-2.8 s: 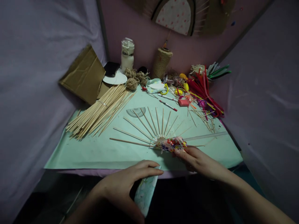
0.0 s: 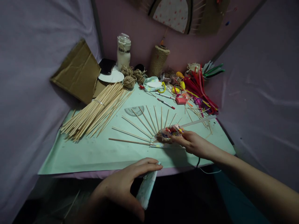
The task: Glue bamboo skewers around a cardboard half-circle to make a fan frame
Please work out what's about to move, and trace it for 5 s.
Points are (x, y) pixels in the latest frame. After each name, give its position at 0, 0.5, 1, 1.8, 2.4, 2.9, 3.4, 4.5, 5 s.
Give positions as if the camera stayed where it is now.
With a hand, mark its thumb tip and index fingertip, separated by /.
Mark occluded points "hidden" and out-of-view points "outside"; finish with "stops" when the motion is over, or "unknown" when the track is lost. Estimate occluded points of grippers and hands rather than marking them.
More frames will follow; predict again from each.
floral hot glue gun: (170, 133) (171, 131) (171, 132) (179, 131) (180, 130) (183, 133) (187, 137) (189, 145) (188, 146)
right hand: (171, 136)/(174, 144) (170, 136)/(172, 144) (171, 135)/(171, 142) (178, 135)/(186, 145) (179, 135)/(184, 144) (182, 138)/(187, 148) (185, 142)/(194, 152) (189, 152)/(184, 149) (188, 154)/(182, 150)

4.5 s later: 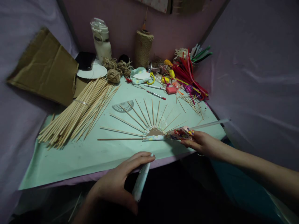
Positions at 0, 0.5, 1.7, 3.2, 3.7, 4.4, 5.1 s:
floral hot glue gun: (180, 134) (179, 135) (163, 133) (161, 132) (168, 133) (174, 131) (169, 129)
right hand: (180, 141)/(176, 139) (179, 143)/(175, 140) (164, 142)/(164, 142) (161, 142)/(159, 139) (168, 142)/(167, 140) (174, 140)/(170, 136) (171, 136)/(172, 137)

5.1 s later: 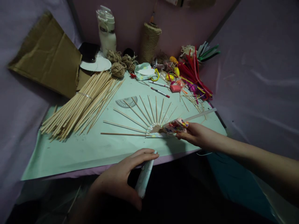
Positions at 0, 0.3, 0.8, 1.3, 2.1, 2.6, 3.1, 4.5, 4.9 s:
floral hot glue gun: (175, 126) (171, 126) (167, 126) (177, 126) (215, 112) (210, 111) (209, 115) stops
pale blue patterned half-circle cover: (144, 177) (144, 177) (144, 177) (144, 177) (157, 165) (155, 146) (166, 136) (166, 125) (165, 129)
left hand: (142, 213)/(156, 156) (142, 213)/(157, 157) (142, 211)/(156, 156) (141, 215)/(155, 157) (164, 201)/(161, 146) (160, 160)/(148, 125) (173, 140)/(155, 115) (166, 133)/(167, 117) (162, 136)/(164, 121)
right hand: (176, 133)/(176, 135) (171, 133)/(174, 135) (167, 134)/(166, 133) (177, 134)/(173, 133) (215, 116)/(213, 109) (213, 115)/(219, 106) (184, 148)/(183, 137) (176, 132)/(171, 121) (171, 135)/(167, 123)

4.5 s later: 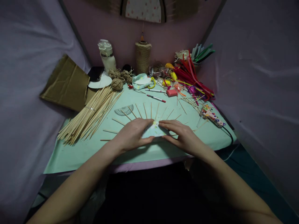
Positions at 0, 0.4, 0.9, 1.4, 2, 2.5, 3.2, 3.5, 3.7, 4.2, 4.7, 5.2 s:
pale blue patterned half-circle cover: (154, 130) (155, 134) (156, 134) (150, 135) (147, 135) (147, 135) (156, 134) (154, 135) (153, 135) stops
cardboard half-circle fan frame with skewers: (154, 126) (154, 126) (154, 126) (154, 126) (154, 126) (154, 126) (154, 131) (153, 131) stops
left hand: (153, 137)/(155, 122) (153, 141)/(154, 126) (152, 140)/(156, 126) (134, 143)/(137, 133) (147, 155)/(151, 145) (148, 153)/(151, 144) (147, 144)/(151, 131) (144, 142)/(147, 129) stops
right hand: (164, 136)/(158, 126) (162, 139)/(157, 128) (161, 140)/(157, 128) (162, 140)/(157, 132) (158, 140)/(151, 138) (157, 140)/(150, 138) (169, 140)/(165, 134) (167, 139)/(164, 137) (166, 140)/(163, 137) (165, 140)/(162, 138) (164, 142)/(161, 139) (163, 141)/(160, 140)

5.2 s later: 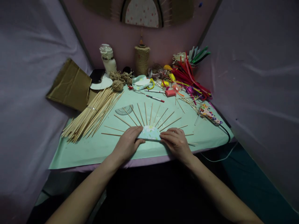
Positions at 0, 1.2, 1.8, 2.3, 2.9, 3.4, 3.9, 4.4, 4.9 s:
pale blue patterned half-circle cover: (150, 133) (147, 137) (146, 97) (141, 97) (141, 99) (133, 97) (127, 93) stops
cardboard half-circle fan frame with skewers: (150, 130) (147, 132) (146, 94) (141, 94) (141, 96) (134, 94) (127, 90) stops
single bamboo skewer: hidden hidden hidden hidden hidden hidden (143, 110) (160, 108) (177, 106)
left hand: (144, 139)/(145, 129) (146, 140)/(146, 138) (141, 98)/(140, 94) (134, 95)/(135, 95) (135, 97)/(136, 94) (134, 95)/(133, 93) (121, 93)/(121, 86) (117, 95)/(121, 87) (120, 93)/(120, 86)
right hand: (162, 139)/(158, 137) (152, 142)/(146, 129) (156, 100)/(156, 99) (154, 92)/(149, 94) (152, 94)/(149, 97) (141, 95)/(141, 95) (159, 94)/(159, 92) (173, 88)/(169, 94) (162, 93)/(161, 97)

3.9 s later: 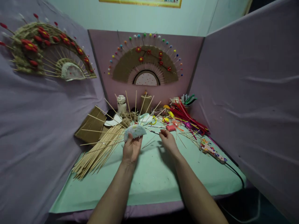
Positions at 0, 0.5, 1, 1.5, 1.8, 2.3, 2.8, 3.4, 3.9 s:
pale blue patterned half-circle cover: (135, 131) (134, 131) (135, 132) (141, 133) (135, 131) (140, 133) (147, 137) (148, 138) (149, 139)
cardboard half-circle fan frame with skewers: (135, 128) (134, 127) (135, 128) (141, 130) (134, 127) (139, 129) (147, 133) (148, 135) (148, 135)
single bamboo skewer: (148, 145) (163, 144) (177, 142) (172, 140) (176, 143) (172, 143) (175, 152) stops
left hand: (131, 131)/(131, 126) (127, 132)/(131, 127) (130, 131)/(130, 125) (138, 132)/(136, 127) (130, 131)/(130, 126) (135, 132)/(137, 128) (139, 134)/(139, 133) (140, 135)/(141, 134) (141, 136)/(141, 130)
right hand: (161, 132)/(161, 129) (172, 127)/(169, 131) (163, 131)/(163, 134) (154, 133)/(153, 133) (161, 134)/(162, 138) (154, 134)/(148, 132) (155, 132)/(155, 131) (155, 134)/(156, 132) (156, 135)/(154, 134)

